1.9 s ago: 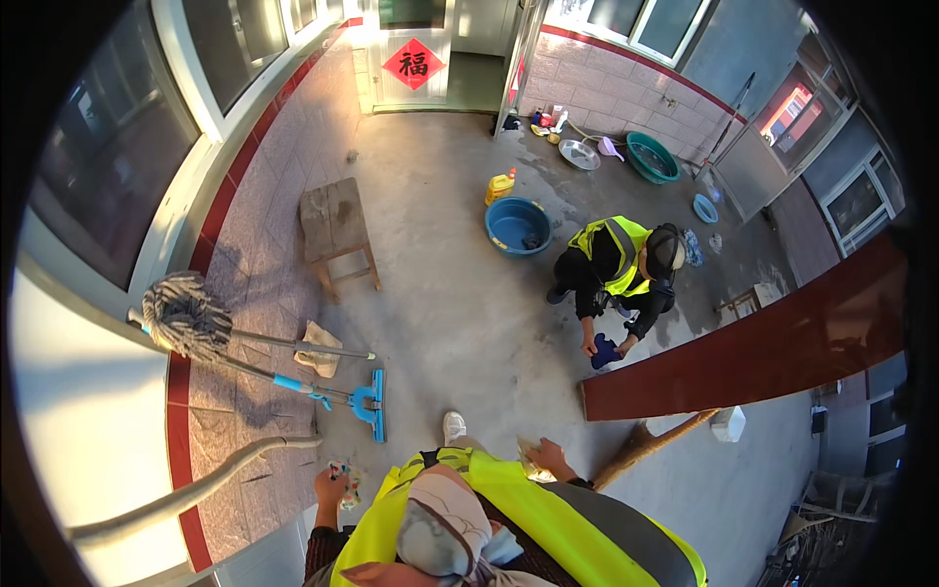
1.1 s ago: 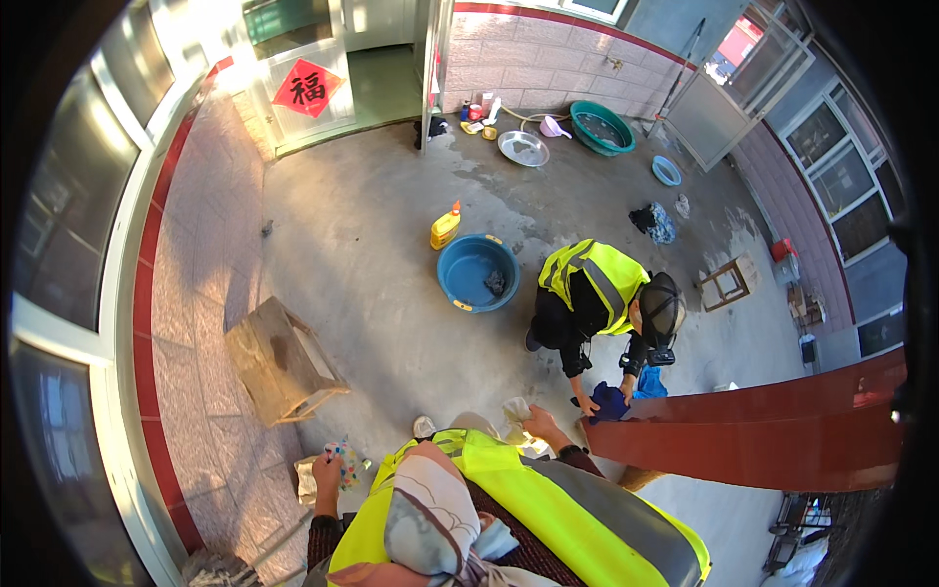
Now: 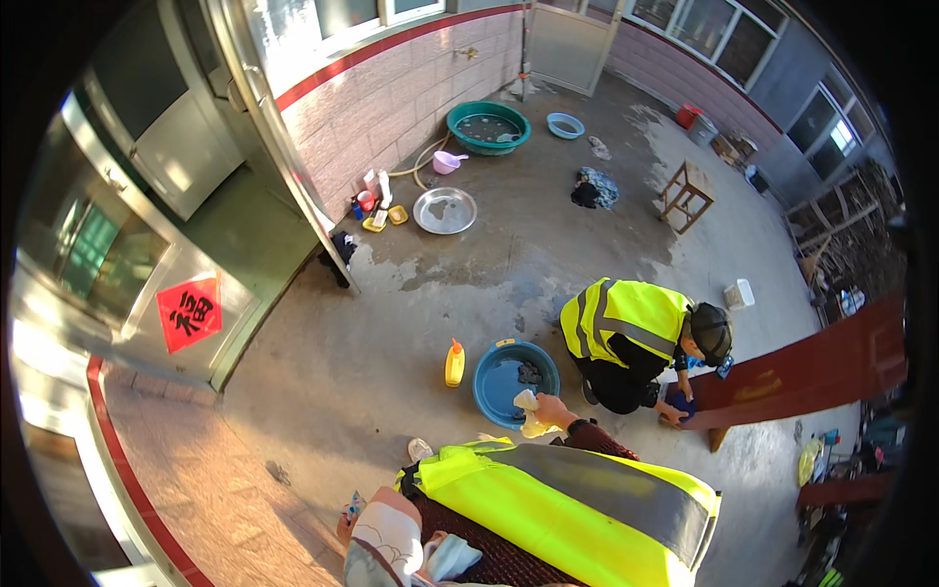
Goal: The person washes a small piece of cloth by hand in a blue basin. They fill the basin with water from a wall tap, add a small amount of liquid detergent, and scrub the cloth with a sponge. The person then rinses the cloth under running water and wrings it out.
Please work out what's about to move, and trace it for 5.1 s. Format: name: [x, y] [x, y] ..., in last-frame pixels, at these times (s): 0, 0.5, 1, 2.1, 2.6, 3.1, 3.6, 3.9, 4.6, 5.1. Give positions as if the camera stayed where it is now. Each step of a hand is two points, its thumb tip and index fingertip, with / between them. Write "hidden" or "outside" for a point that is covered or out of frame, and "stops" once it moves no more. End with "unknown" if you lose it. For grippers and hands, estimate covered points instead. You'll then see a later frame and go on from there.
colourful polka-dot cloth: [354, 508] [309, 396] [330, 301] [443, 184] [460, 167] [480, 147] [498, 134] [499, 130] [525, 105] [563, 84]
white cloth: [530, 412] [488, 404] [478, 355] [523, 304] [562, 284] [576, 248] [611, 215] [607, 204] [605, 178] [601, 103]
left hand: [364, 522]/[364, 527] [306, 394]/[304, 398] [327, 296]/[324, 300] [446, 187]/[446, 190] [461, 162]/[457, 166] [479, 143]/[475, 146] [497, 131]/[494, 135] [499, 127]/[496, 129] [524, 102]/[522, 105] [561, 81]/[561, 83]
right hand: [525, 414]/[535, 403] [486, 405]/[498, 405] [483, 356]/[493, 358] [517, 307]/[523, 313] [564, 280]/[569, 290] [575, 248]/[580, 257] [610, 212]/[616, 221] [607, 201]/[612, 210] [608, 178]/[610, 182] [608, 102]/[605, 106]

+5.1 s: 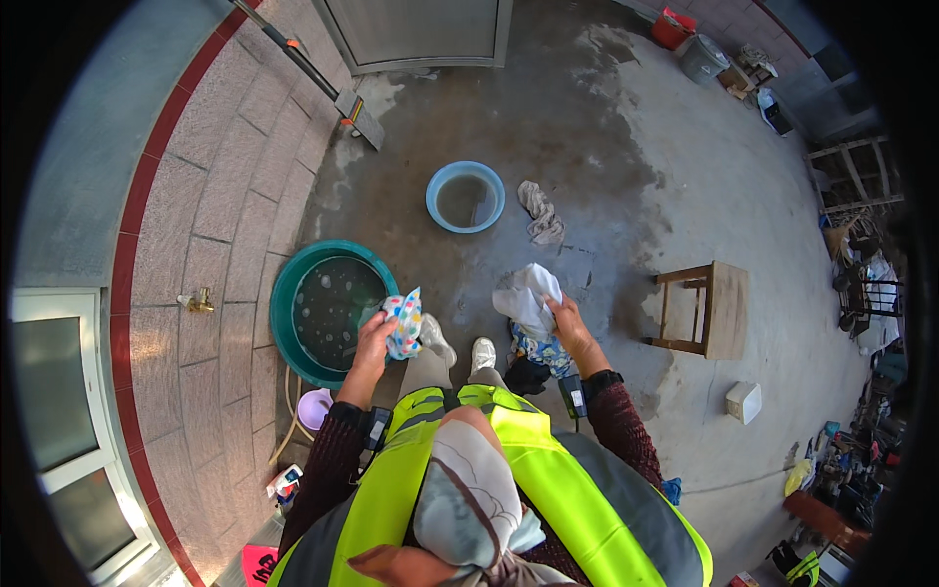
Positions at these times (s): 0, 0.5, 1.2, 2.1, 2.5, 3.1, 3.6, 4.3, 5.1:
light blue plastic basin: [465, 197] [465, 197] [465, 197] [462, 194] [460, 185] [514, 150] [592, 102] [658, 85] [668, 33]
colourful polka-dot cloth: [403, 323] [418, 213] [457, 232] hidden hidden hidden hidden hidden hidden
white cloth: [527, 298] [440, 206] [456, 251] hidden hidden [411, 245] [405, 144] [439, 47] outside
left hand: [394, 321]/[400, 312] [415, 212]/[429, 213] [438, 253]/[445, 249] [463, 318]/[470, 315] [463, 311]/[470, 309] [399, 239]/[410, 236] [386, 131]/[400, 130] [427, 34]/[436, 38] outside
right hand: [544, 299]/[538, 294] [439, 204]/[443, 205] [503, 215]/[501, 218] [490, 217]/[492, 220] [486, 208]/[489, 211] [541, 191]/[540, 193] [611, 151]/[611, 153] [659, 130]/[660, 132] [678, 66]/[680, 68]

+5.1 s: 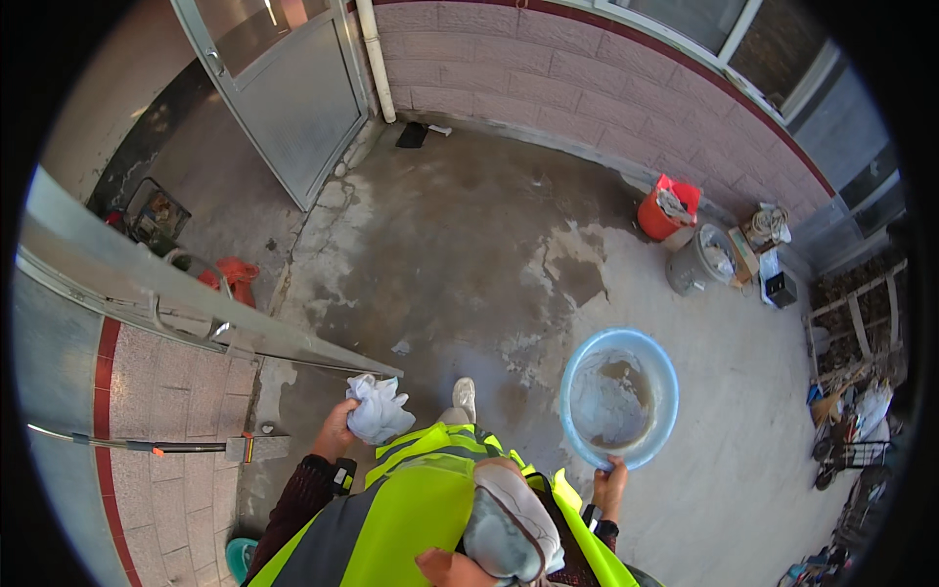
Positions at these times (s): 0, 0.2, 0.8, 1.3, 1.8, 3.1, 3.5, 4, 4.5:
light blue plastic basin: [618, 399] [625, 359] [564, 213] [493, 145] [442, 133] [439, 117] [427, 109] [421, 116] [422, 95]
white cloth: [379, 409] [396, 351] [385, 275] [369, 253] [350, 217] [401, 173] [389, 171] [394, 169] [406, 166]
left hand: [357, 401]/[371, 391] [376, 340]/[391, 332] [367, 263]/[374, 258] [351, 242]/[355, 241] [335, 205]/[339, 207] [387, 159]/[391, 173] [378, 155]/[383, 168] [381, 154]/[385, 167] [392, 152]/[396, 165]
right hand: [611, 456]/[614, 457] [622, 419]/[626, 420] [594, 245]/[597, 244] [520, 156]/[523, 156] [465, 131]/[468, 133] [452, 109]/[456, 112] [447, 102]/[450, 104] [438, 106]/[441, 107] [430, 83]/[431, 72]

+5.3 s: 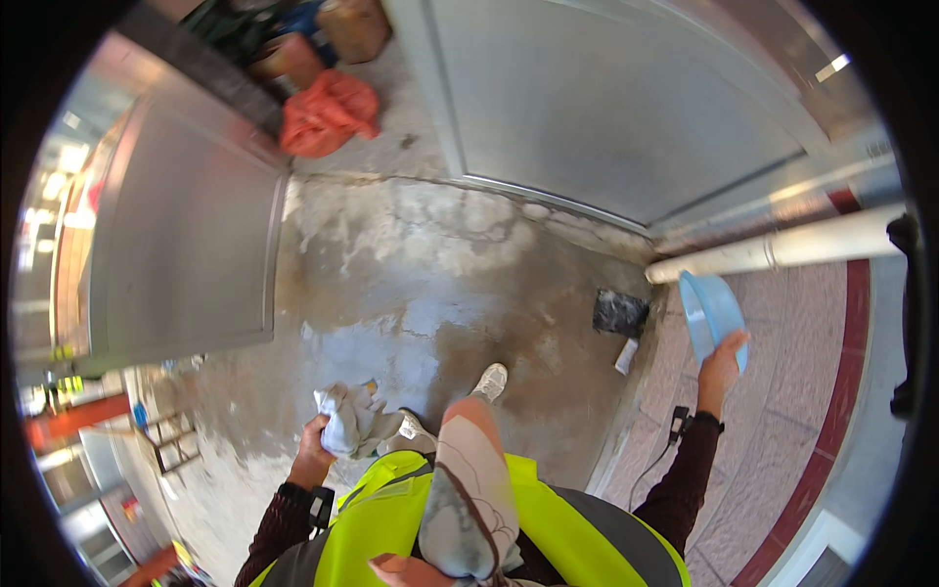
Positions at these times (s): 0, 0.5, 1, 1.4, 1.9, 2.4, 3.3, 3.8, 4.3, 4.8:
light blue plastic basin: [713, 320] [447, 350] [259, 430] [236, 455] [246, 499] [235, 523] [182, 480] [145, 434] [122, 387] [105, 340]
colourful polka-dot cloth: [370, 390] [294, 422] [233, 445] [167, 231] stops
white cloth: [349, 420] [284, 443] [255, 448] [183, 219] stops
left hand: [324, 418]/[341, 407] [273, 440]/[280, 428] [248, 464]/[248, 449] [257, 513]/[264, 507] [275, 542]/[279, 533] [261, 551]/[264, 546] [196, 500]/[200, 497] [155, 456]/[159, 454] [127, 408]/[131, 406] [108, 361]/[111, 360]
right hand: [720, 353]/[740, 333] [495, 361]/[500, 349] [294, 425]/[297, 418] [261, 439]/[263, 433] [191, 471]/[196, 463] [114, 518]/[115, 518] [65, 465]/[66, 469] [53, 437]/[53, 442] [43, 372]/[42, 377] [42, 325]/[41, 328]

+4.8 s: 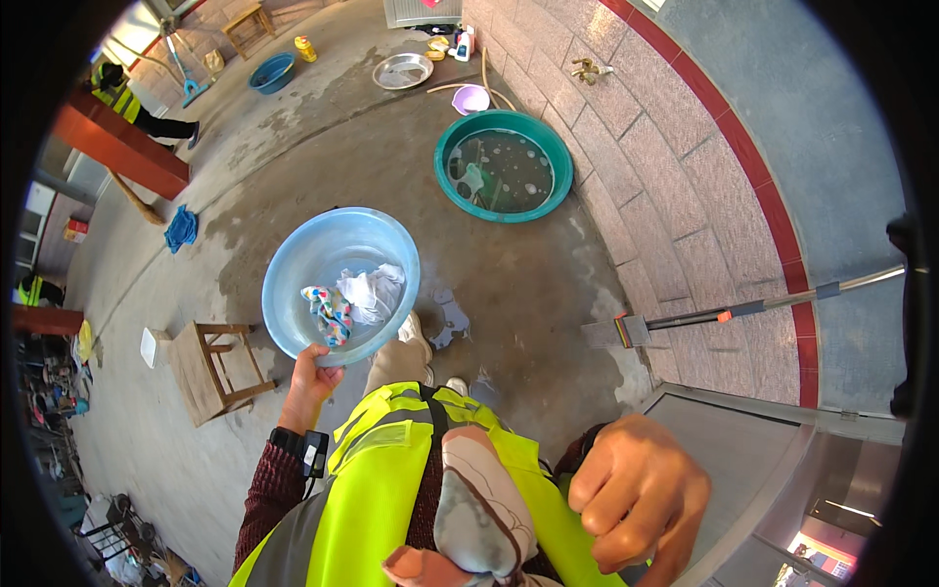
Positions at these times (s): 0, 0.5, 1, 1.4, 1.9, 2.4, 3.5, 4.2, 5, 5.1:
light blue plastic basin: [340, 286] [427, 144] [512, 117] [545, 116] [555, 117] [554, 118] [548, 110] [564, 112] stops
left hand: [324, 346]/[330, 345] [396, 176]/[401, 181] [486, 132]/[485, 137] [526, 128]/[523, 137] [539, 128]/[536, 136] [536, 130]/[535, 136] [534, 123]/[531, 129] [551, 123]/[547, 130] [543, 123]/[540, 131] [539, 124]/[536, 131]
right hand: [625, 581]/outside [555, 138]/[549, 129] [596, 107]/[601, 112] [590, 81]/[604, 89] [594, 95]/[595, 89] [595, 98]/[592, 90] stops

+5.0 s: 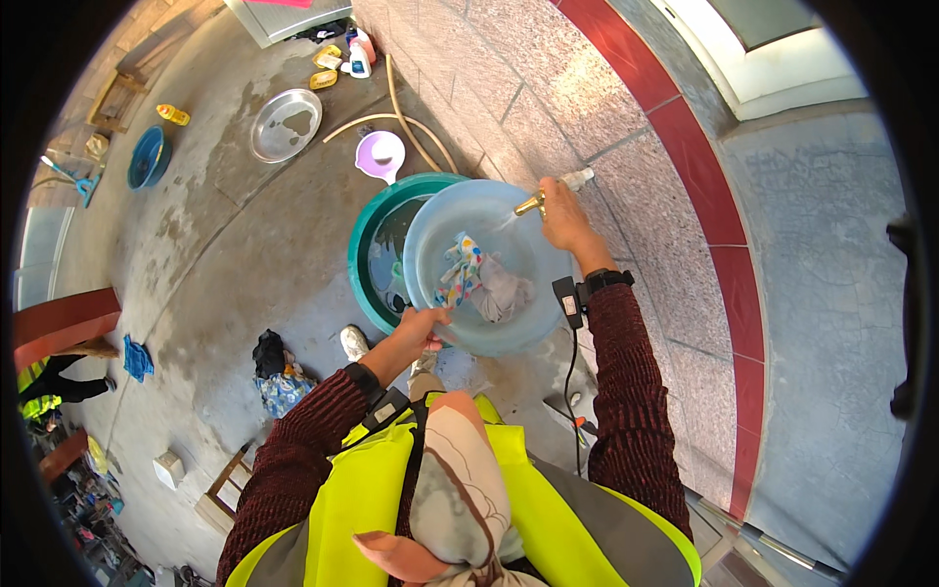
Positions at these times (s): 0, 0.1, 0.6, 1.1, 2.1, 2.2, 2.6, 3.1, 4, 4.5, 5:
light blue plastic basin: [487, 267] [481, 270] [470, 269] stops

